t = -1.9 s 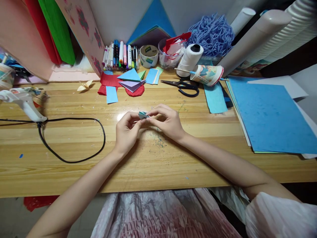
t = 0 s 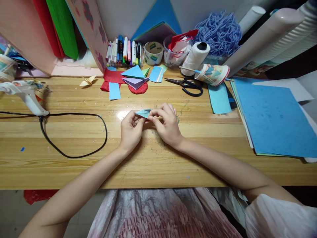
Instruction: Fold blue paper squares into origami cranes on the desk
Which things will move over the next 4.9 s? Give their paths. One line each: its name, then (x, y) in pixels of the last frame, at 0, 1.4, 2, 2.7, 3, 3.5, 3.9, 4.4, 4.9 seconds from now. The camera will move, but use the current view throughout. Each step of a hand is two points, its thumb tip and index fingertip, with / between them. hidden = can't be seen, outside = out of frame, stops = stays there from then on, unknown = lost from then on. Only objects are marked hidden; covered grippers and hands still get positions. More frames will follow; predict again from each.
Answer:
left hand: (147, 117)/(146, 116) (146, 120)/(145, 118) (148, 122)/(147, 119) (147, 117)/(144, 119) (145, 113)/(145, 114) (144, 115)/(142, 110) (144, 116)/(144, 113) (144, 116)/(144, 116) (147, 118)/(145, 116)
right hand: (149, 116)/(149, 117) (149, 117)/(149, 119) (149, 117)/(153, 111) (146, 119)/(149, 115) (150, 110)/(148, 111) (148, 116)/(149, 114) (148, 114)/(150, 113) (146, 117)/(149, 117) (148, 117)/(150, 116)

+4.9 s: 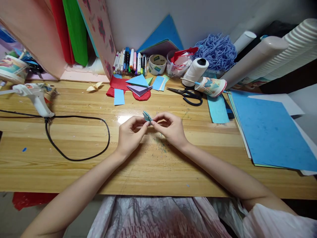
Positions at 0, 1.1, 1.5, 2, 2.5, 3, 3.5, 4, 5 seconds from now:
small light blue folded origami paper: (147, 117) (149, 118) (147, 119) (147, 119) (147, 120) (149, 121) (148, 123) stops
right hand: (152, 123)/(153, 122) (153, 129)/(149, 127) (152, 131)/(149, 130) (153, 124)/(152, 124) (153, 124)/(152, 124) (150, 123)/(153, 122) (149, 126)/(152, 118) (150, 127)/(153, 119) (153, 125)/(154, 127)

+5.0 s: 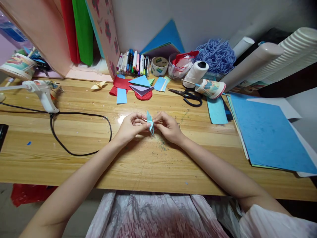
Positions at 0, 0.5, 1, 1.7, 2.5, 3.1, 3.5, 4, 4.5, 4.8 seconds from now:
small light blue folded origami paper: (150, 123) (150, 121) (152, 122) (153, 127) (147, 130) (147, 124) (149, 129) (147, 122) (150, 121) (146, 120)
left hand: (152, 126)/(145, 120) (154, 127)/(144, 118) (154, 126)/(149, 116) (149, 129)/(153, 127) (152, 123)/(152, 130) (153, 122)/(155, 129) (154, 122)/(153, 130) (151, 121)/(150, 132) (156, 127)/(157, 127) (152, 118)/(153, 125)
right hand: (154, 124)/(155, 125) (152, 125)/(154, 119) (152, 126)/(154, 122) (156, 127)/(152, 125) (152, 134)/(146, 133) (151, 126)/(150, 128) (151, 131)/(148, 132) (148, 128)/(150, 128) (149, 126)/(155, 119) (148, 128)/(150, 121)

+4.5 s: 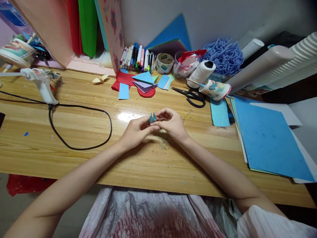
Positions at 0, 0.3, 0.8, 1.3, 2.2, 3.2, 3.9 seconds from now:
left hand: (159, 125)/(160, 125) (155, 116)/(155, 123) (153, 116)/(151, 116) (155, 122)/(150, 119) (150, 123)/(153, 123) (151, 124)/(151, 124) (149, 121)/(152, 118)
right hand: (151, 124)/(157, 117) (150, 125)/(152, 119) (152, 123)/(153, 121) (154, 122)/(155, 120) (155, 124)/(154, 125) (157, 125)/(161, 117) (153, 124)/(153, 119)

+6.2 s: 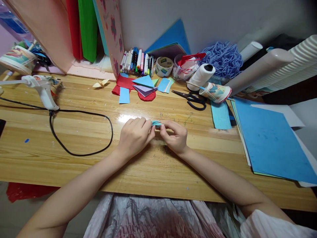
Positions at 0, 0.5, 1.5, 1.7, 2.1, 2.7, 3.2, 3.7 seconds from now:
left hand: (154, 128)/(149, 131) (154, 128)/(149, 133) (151, 124)/(149, 133) (153, 125)/(150, 136) (158, 126)/(159, 138) (155, 123)/(152, 133) (154, 124)/(153, 133) (156, 127)/(155, 138)
right hand: (160, 127)/(156, 127) (158, 130)/(157, 132) (160, 121)/(160, 124) (159, 120)/(159, 127) (164, 119)/(160, 129) (161, 119)/(162, 128) (164, 120)/(161, 128) (159, 122)/(161, 131)

